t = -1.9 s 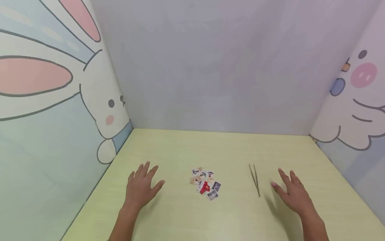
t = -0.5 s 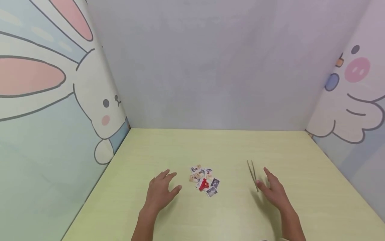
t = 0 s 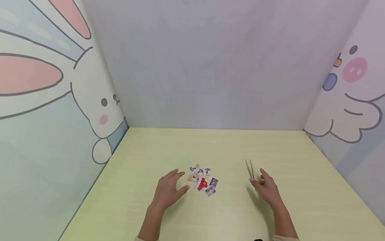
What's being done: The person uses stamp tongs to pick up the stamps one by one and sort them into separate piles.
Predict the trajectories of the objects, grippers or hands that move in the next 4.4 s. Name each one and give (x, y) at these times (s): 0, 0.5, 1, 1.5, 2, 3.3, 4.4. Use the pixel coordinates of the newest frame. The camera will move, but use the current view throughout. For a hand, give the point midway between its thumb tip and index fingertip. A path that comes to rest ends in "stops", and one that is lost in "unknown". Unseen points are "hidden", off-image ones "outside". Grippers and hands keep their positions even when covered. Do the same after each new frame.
left hand: (185, 183) (195, 185) (202, 188) (206, 189) (211, 190) (213, 194) (214, 199)

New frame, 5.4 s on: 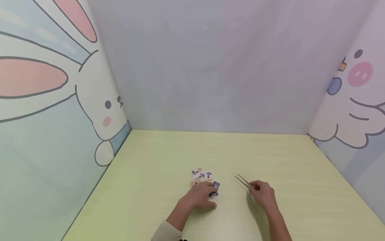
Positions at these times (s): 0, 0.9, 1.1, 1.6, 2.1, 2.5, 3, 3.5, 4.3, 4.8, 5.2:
metal stamp tongs: (247, 183) (236, 188) (235, 188) (232, 190) (232, 190) (233, 190) (238, 187) (238, 186) (239, 179) (234, 174) (230, 171)
dark blue stamp: (217, 185) (217, 185) (217, 185) (217, 185) (217, 186) (218, 186) (222, 181) (223, 179) (225, 173) (220, 169) (215, 165)
left hand: (217, 202) (218, 201) (218, 202) (218, 203) (218, 203) (219, 203) (218, 201) (217, 198) (212, 191) (210, 194) (210, 195)
right hand: (253, 190) (242, 194) (240, 194) (237, 195) (237, 196) (238, 197) (243, 194) (244, 192) (245, 185) (239, 180) (234, 175)

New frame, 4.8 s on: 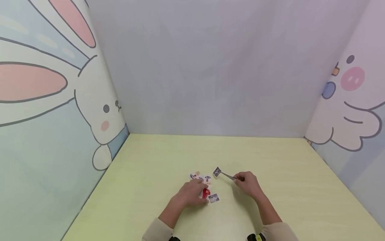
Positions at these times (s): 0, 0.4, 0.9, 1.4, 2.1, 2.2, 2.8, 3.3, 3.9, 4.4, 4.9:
metal stamp tongs: (231, 177) (227, 174) (222, 170) (219, 167) (211, 164) (210, 163) (207, 161) (206, 161) (206, 162) (209, 163) (212, 166)
dark blue stamp: (217, 172) (213, 168) (209, 164) (205, 163) (198, 159) (198, 159) (194, 157) stops
right hand: (236, 183) (231, 179) (227, 175) (222, 172) (215, 168) (214, 168) (211, 165) (209, 165) (210, 166) (214, 168) (217, 171)

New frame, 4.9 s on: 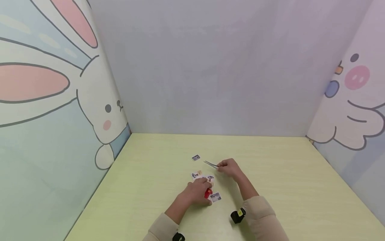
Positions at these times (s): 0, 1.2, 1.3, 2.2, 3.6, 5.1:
metal stamp tongs: (214, 165) (222, 176) (222, 177) (224, 179) (226, 180) (236, 177)
white stamp with purple and orange design: (211, 179) (211, 179) (211, 179) (211, 179) (213, 178) (223, 172)
right hand: (219, 171) (227, 181) (228, 182) (230, 184) (233, 185) (243, 182)

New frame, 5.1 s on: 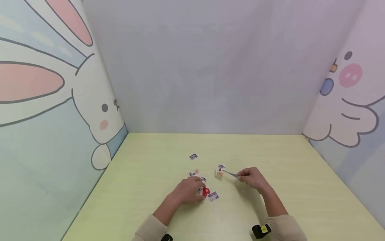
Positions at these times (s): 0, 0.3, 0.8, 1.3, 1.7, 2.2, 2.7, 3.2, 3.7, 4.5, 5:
metal stamp tongs: (233, 175) (235, 173) (239, 172) (238, 168) (233, 165) (230, 161) stops
white stamp with purple and orange design: (220, 171) (222, 169) (225, 167) (226, 163) (222, 159) (218, 155) stops
left hand: (204, 196) (202, 199) (202, 204) (201, 207) stops
right hand: (240, 180) (241, 179) (244, 178) (243, 174) (239, 170) (234, 166) stops

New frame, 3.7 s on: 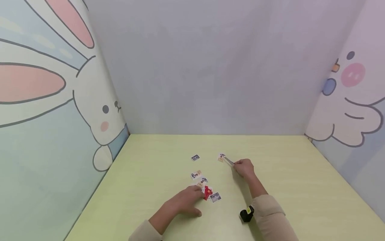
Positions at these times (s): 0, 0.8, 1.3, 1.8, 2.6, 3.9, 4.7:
metal stamp tongs: (231, 163) (231, 160) (231, 161) (231, 165) (229, 171) (224, 188) (221, 190)
right hand: (236, 169) (236, 166) (236, 168) (237, 172) (235, 177) (230, 193) (226, 194)

